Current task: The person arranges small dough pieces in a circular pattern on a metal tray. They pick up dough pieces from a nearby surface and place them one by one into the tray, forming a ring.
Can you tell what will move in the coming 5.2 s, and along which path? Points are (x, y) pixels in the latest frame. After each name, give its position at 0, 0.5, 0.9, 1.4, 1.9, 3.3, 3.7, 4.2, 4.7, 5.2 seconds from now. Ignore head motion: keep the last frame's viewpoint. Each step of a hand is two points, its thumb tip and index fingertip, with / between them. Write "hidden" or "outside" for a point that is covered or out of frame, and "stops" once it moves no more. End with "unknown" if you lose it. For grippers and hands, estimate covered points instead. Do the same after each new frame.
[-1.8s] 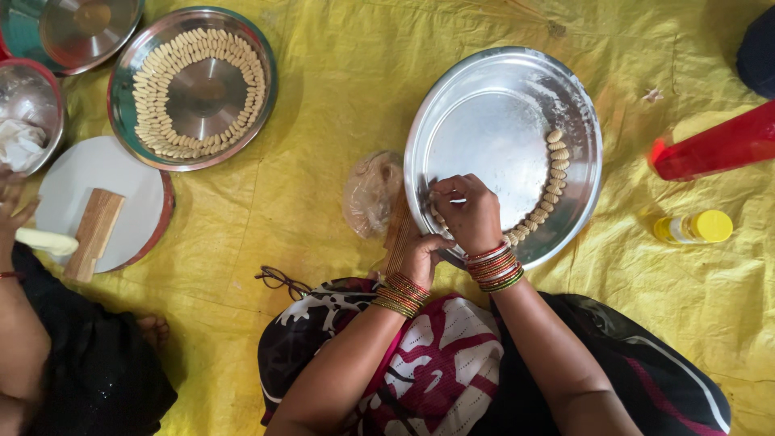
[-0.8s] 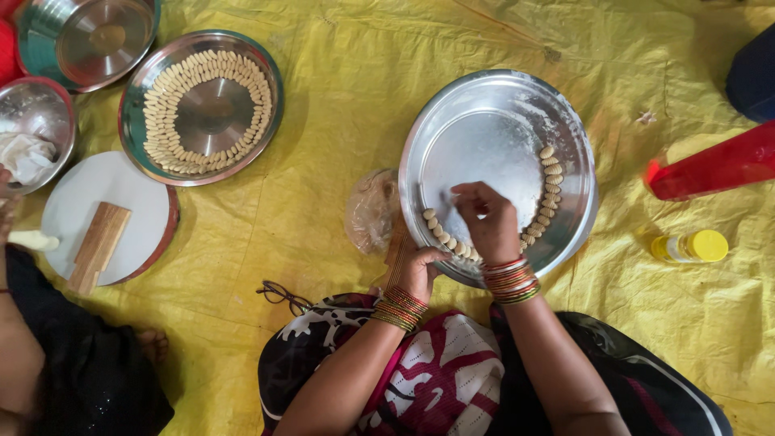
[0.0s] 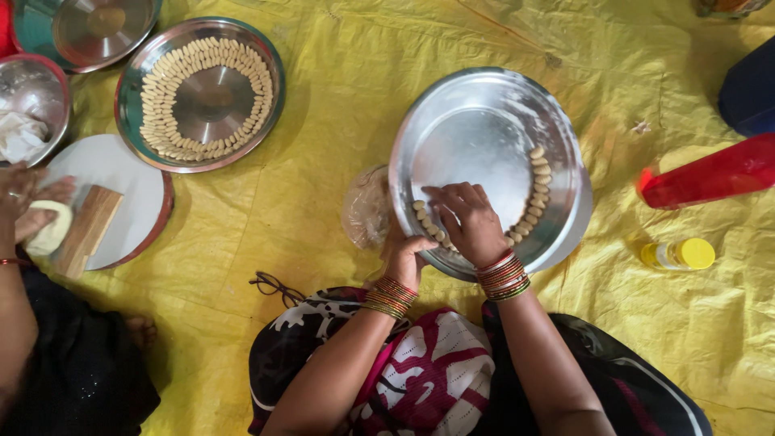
flour-dusted steel tray: (486, 173) (502, 188) (500, 187) (489, 177) (382, 129) (464, 160) (483, 168) (491, 174) (495, 178) (481, 167)
small oval dough piece: hidden hidden hidden hidden hidden (470, 187) (429, 198) (425, 206) (426, 207) (350, 188)
left hand: (427, 244)/(425, 214) (442, 249)/(441, 224) (440, 247)/(442, 230) (431, 245)/(419, 212) (369, 214)/(357, 195) (429, 241)/(414, 207) (440, 247)/(433, 219) (443, 251)/(437, 221) (445, 253)/(446, 237) (440, 242)/(436, 217)
right hand: (441, 209)/(431, 191) (442, 213)/(435, 203) (439, 213)/(433, 205) (504, 177)/(500, 169) (510, 195)/(506, 191) (477, 191)/(477, 181) (436, 205)/(435, 196) (431, 206)/(431, 197) (434, 209)/(431, 195) (502, 179)/(497, 169)

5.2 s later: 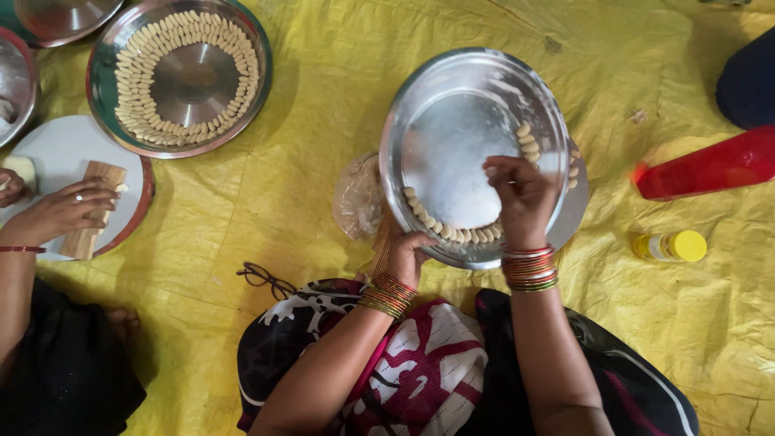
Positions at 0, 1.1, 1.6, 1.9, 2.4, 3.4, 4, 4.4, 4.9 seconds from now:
flour-dusted steel tray: (473, 159) (380, 116) (380, 120) (385, 122) (487, 173) (498, 187) (501, 187) (486, 170) (458, 150)
small oval dough piece: hidden hidden hidden hidden (470, 177) (434, 195) (438, 192) (328, 138) (328, 138)
left hand: (430, 233)/(426, 207) (372, 209)/(342, 178) (372, 209)/(348, 183) (377, 211)/(345, 180) (440, 243)/(437, 222) (445, 256)/(434, 215) (446, 256)/(436, 214) (436, 244)/(435, 225) (392, 212)/(392, 195)
right hand: (495, 172)/(491, 161) (482, 189)/(488, 172) (476, 190)/(482, 178) (494, 175)/(499, 160) (473, 183)/(472, 171) (441, 199)/(435, 188) (445, 198)/(442, 181) (542, 165)/(546, 153) (539, 187)/(546, 200)

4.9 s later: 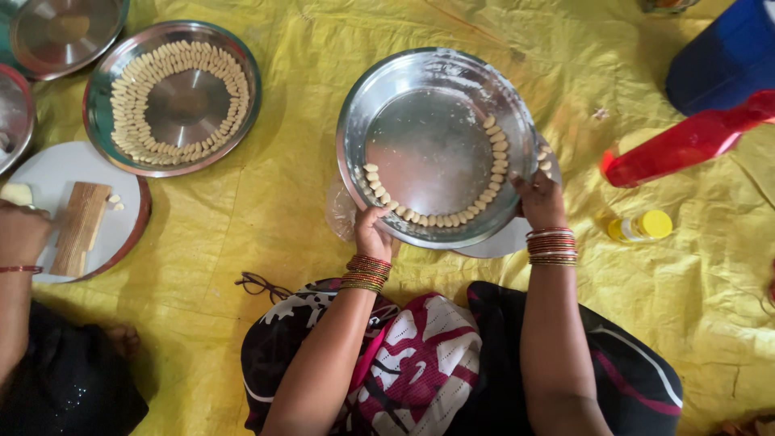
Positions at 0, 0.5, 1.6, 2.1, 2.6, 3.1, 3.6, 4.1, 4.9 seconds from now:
flour-dusted steel tray: (437, 148) (447, 172) (361, 156) (381, 155) (377, 154) (386, 150) (388, 154) (348, 127) (398, 204)
small oval dough piece: hidden hidden hidden hidden hidden (506, 199) (513, 197) (529, 189) (526, 220)
left hand: (381, 208)/(380, 194) (399, 226)/(395, 213) (350, 215)/(353, 204) (355, 219)/(348, 207) (359, 213)/(353, 209) (361, 212)/(360, 208) (363, 211)/(364, 205) (303, 197)/(316, 192) (326, 184)/(329, 191)
right hand: (514, 177)/(521, 189) (509, 231)/(507, 241) (397, 308)/(415, 288) (414, 317)/(424, 310) (493, 216)/(492, 218) (503, 204)/(512, 197) (513, 200)/(520, 193) (540, 194)/(537, 187) (525, 221)/(528, 214)

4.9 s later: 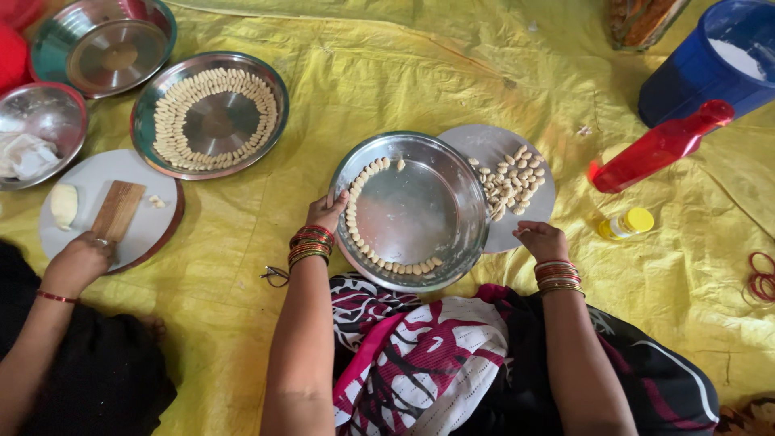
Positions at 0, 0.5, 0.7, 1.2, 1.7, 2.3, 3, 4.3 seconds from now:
small oval dough piece: (518, 231) (494, 207) (470, 196) (418, 170) (415, 171) (407, 169) (413, 168) (416, 158)
left hand: (348, 191)/(347, 200) (350, 201)/(339, 192) (345, 197)/(333, 177) stops
right hand: (517, 231)/(520, 227) (513, 203)/(504, 200) (472, 185)/(468, 186) (420, 162)/(417, 164) (403, 162)/(405, 160) (403, 160)/(404, 153) (414, 170)/(415, 163) (418, 159)/(412, 155)

